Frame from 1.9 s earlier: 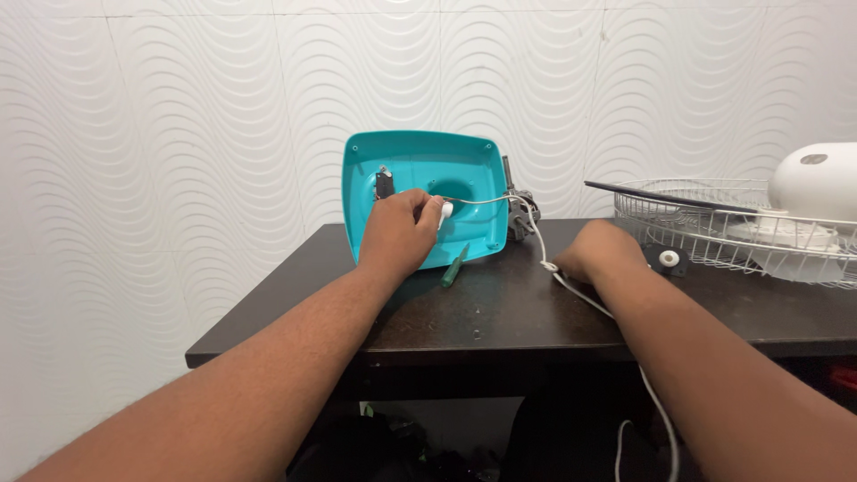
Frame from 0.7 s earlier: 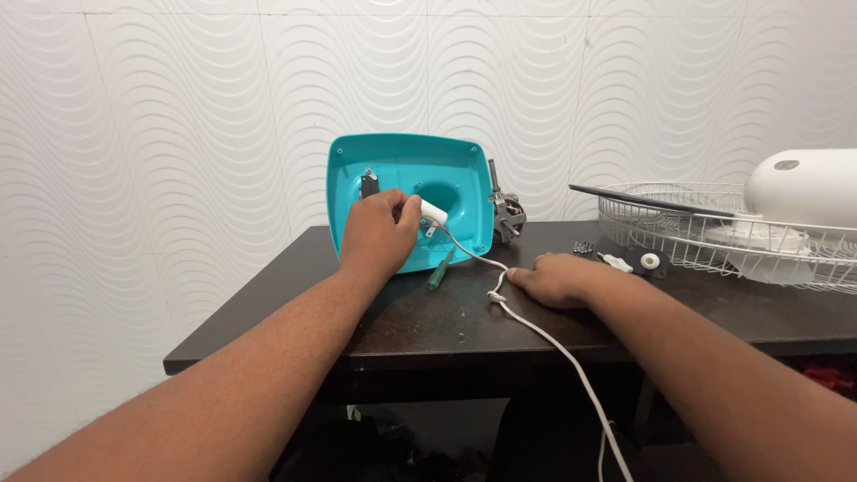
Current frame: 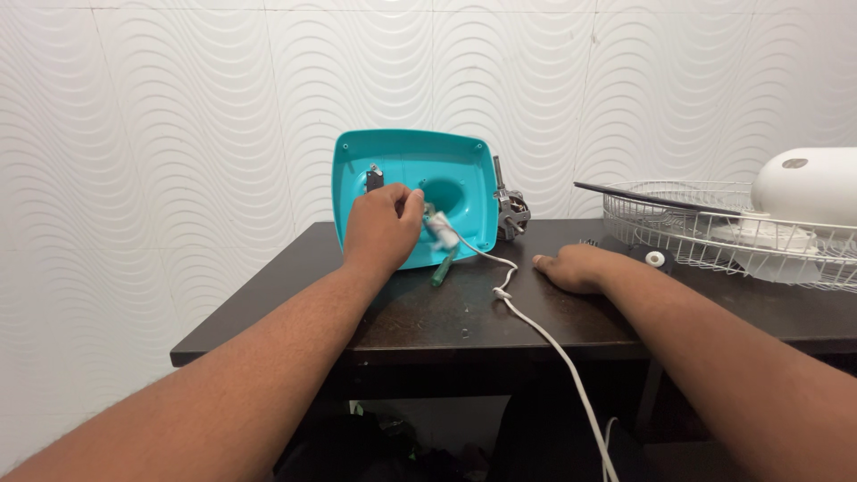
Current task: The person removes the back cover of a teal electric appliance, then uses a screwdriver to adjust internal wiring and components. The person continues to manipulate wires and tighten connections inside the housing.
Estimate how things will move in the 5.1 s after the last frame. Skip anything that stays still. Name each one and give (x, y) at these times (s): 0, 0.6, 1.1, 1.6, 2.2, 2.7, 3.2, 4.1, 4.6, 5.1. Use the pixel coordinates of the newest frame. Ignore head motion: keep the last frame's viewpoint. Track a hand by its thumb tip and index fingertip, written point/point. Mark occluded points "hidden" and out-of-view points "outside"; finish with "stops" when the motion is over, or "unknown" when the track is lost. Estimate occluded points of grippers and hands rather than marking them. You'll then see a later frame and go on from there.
green-handled screwdriver: (443, 268) (443, 268) (443, 268) (407, 277) (464, 202) (466, 204) (454, 232) (406, 257) (402, 259) (428, 263)
left hand: (418, 193)/(416, 208) (378, 182)/(381, 193) (340, 174)/(339, 172) (350, 194)/(353, 175) (353, 202)/(357, 196) (350, 191)/(353, 190) (274, 250)/(256, 239) (245, 288)/(227, 302) (243, 285)/(228, 301) (258, 297)/(237, 311)
right hand: (534, 259)/(560, 267) (544, 256)/(569, 266) (484, 249)/(475, 235) (419, 285)/(414, 274) (431, 203)/(450, 205) (429, 206)/(416, 202) (419, 243)/(409, 243) (384, 275)/(379, 263) (385, 273)/(378, 265) (404, 280)/(394, 271)

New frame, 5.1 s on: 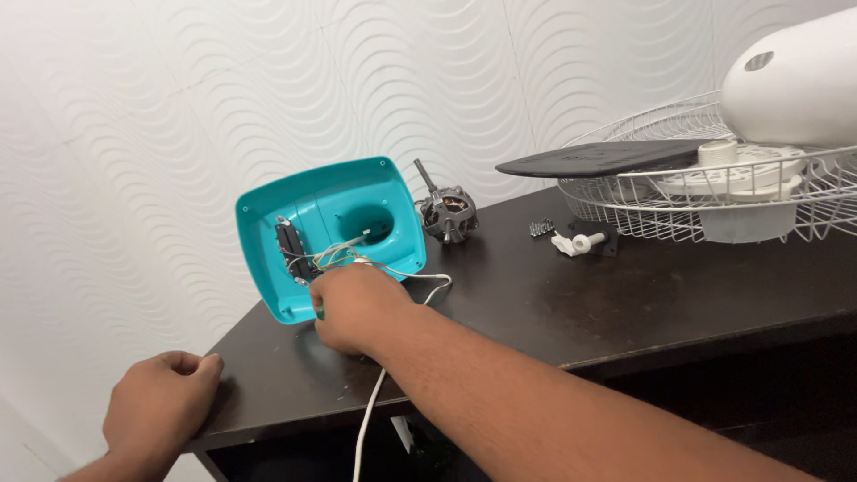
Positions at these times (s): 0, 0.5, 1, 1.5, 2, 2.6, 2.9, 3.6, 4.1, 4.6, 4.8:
teal plastic fan base: (331, 236) (331, 236) (331, 236) (331, 236) (331, 236) (331, 236) (331, 236) (331, 236) (331, 236) (279, 249) (292, 252)
green-handled screwdriver: (321, 312) (297, 290) (306, 315) (322, 219) (316, 305) (276, 308) (281, 305) (291, 299) (265, 319) (264, 332) (279, 330)
left hand: (210, 365)/(202, 379) (197, 333)/(118, 302) (203, 298)/(72, 211) (197, 206)/(108, 163) (232, 365)/(162, 377) (212, 356)/(158, 378) (214, 356)/(163, 377) (216, 356)/(160, 369) (195, 308)/(148, 301) (223, 298)/(235, 294) (237, 309)/(243, 299)
right hand: (328, 324)/(321, 314) (286, 308)/(288, 301) (261, 324)/(268, 317) (302, 243)/(299, 232) (312, 321)/(308, 311) (287, 322)/(280, 307) (287, 320)/(281, 308) (268, 321)/(283, 313) (219, 336)/(250, 343) (244, 368)/(254, 347) (259, 366)/(267, 346)

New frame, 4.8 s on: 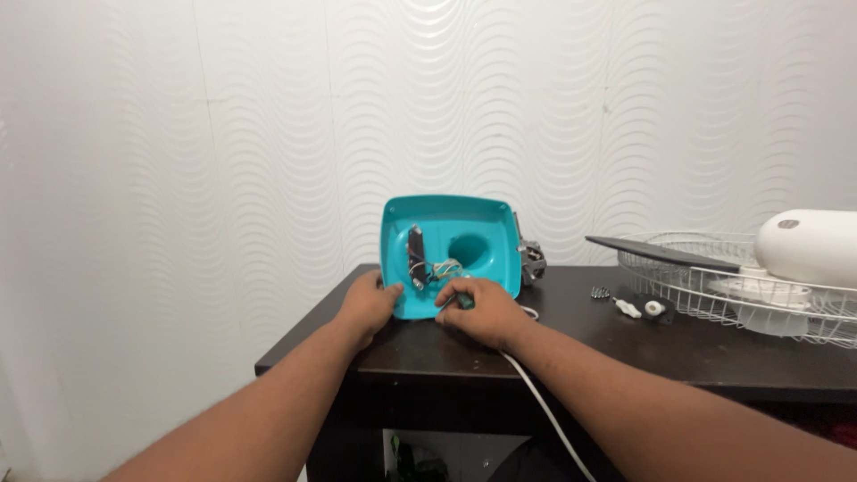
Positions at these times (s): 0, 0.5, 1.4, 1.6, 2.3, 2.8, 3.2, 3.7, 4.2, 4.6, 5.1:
teal plastic fan base: (450, 256) (456, 255) (462, 249) (465, 244) (465, 245) (466, 247) (470, 247) (469, 245) (465, 244) stops
green-handled screwdriver: (461, 301) (468, 299) (468, 289) (466, 289) (467, 288) (473, 286) (474, 287) (486, 276) (529, 257) (511, 273) (507, 270)
left hand: (400, 285)/(395, 281) (404, 290)/(400, 280) (409, 287)/(406, 278) (417, 274)/(415, 271) (422, 262)/(425, 266) stops
right hand: (441, 322)/(443, 312) (453, 315)/(449, 308) (453, 287)/(445, 295) (449, 288)/(450, 281) (443, 279)/(441, 282) (450, 274)/(448, 292) (449, 277)/(449, 294) (463, 261)/(461, 280) (511, 250)/(521, 250) (495, 273)/(503, 263) (490, 273)/(494, 266)

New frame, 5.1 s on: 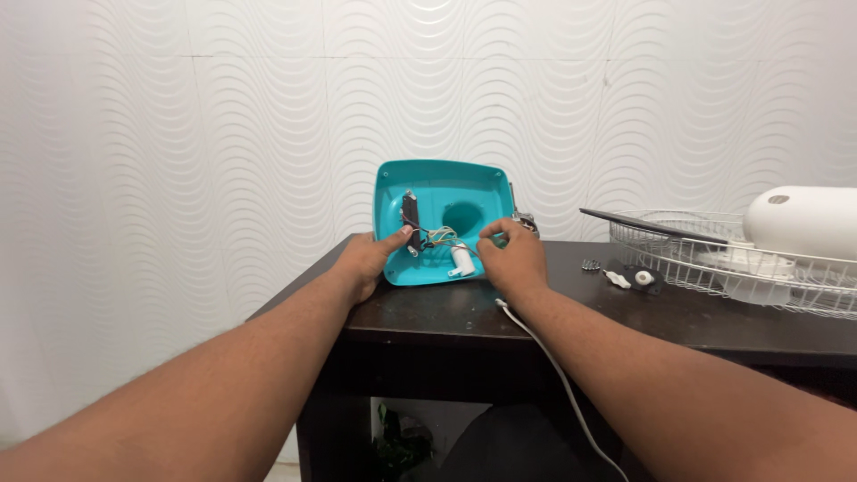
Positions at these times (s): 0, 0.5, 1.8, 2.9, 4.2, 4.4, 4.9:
green-handled screwdriver: (498, 241) (500, 228) (459, 245) (454, 247) (447, 256) (451, 254) (460, 246)
white power cord: (502, 304) (502, 304) (534, 296) (592, 329) stops
right hand: (482, 242)/(485, 237) (485, 233)/(485, 226) (441, 239)/(437, 248) (435, 238)/(444, 257) (426, 254)/(439, 258) (429, 251)/(441, 256) (435, 221)/(444, 266)

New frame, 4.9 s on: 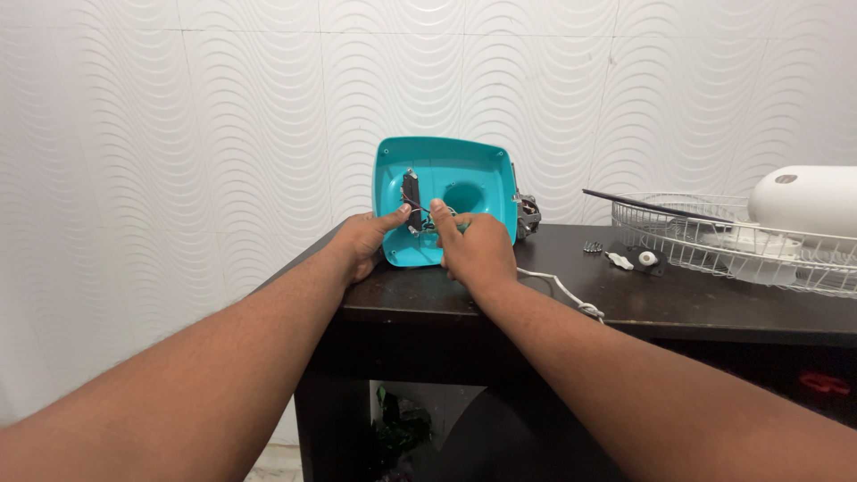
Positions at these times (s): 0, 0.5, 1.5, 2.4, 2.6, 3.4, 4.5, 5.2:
green-handled screwdriver: (457, 229) (437, 245) (451, 231) (452, 232) (452, 235) (450, 234) (440, 245) (465, 230)
right hand: (431, 204)/(441, 249) (418, 244)/(429, 258) (431, 234)/(436, 243) (431, 229)/(435, 241) (430, 232)/(435, 240) (434, 234)/(433, 259) (421, 240)/(423, 244) (448, 220)/(443, 225)

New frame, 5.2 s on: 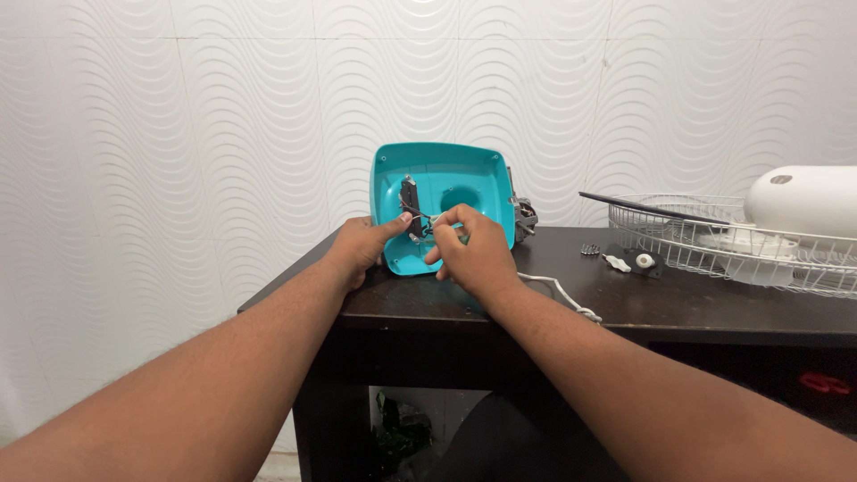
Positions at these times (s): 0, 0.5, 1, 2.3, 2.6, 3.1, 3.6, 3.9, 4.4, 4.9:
green-handled screwdriver: (457, 237) (455, 238) (450, 238) (446, 242) (446, 240) (446, 245) (444, 246) (441, 248) (447, 244) (453, 241)
left hand: (409, 217)/(403, 236) (409, 218)/(400, 237) (408, 218)/(400, 237) (407, 219)/(401, 237) (408, 218)/(400, 237) (409, 219)/(399, 239) (405, 233)/(402, 234) (404, 237)/(401, 235) stops
right hand: (439, 227)/(435, 232) (440, 229)/(440, 239) (432, 233)/(438, 238) (430, 242)/(441, 240) (427, 232)/(434, 232) (429, 241)/(435, 240) (425, 243)/(430, 251) (426, 250)/(421, 242) (430, 238)/(437, 249) (430, 230)/(439, 248)

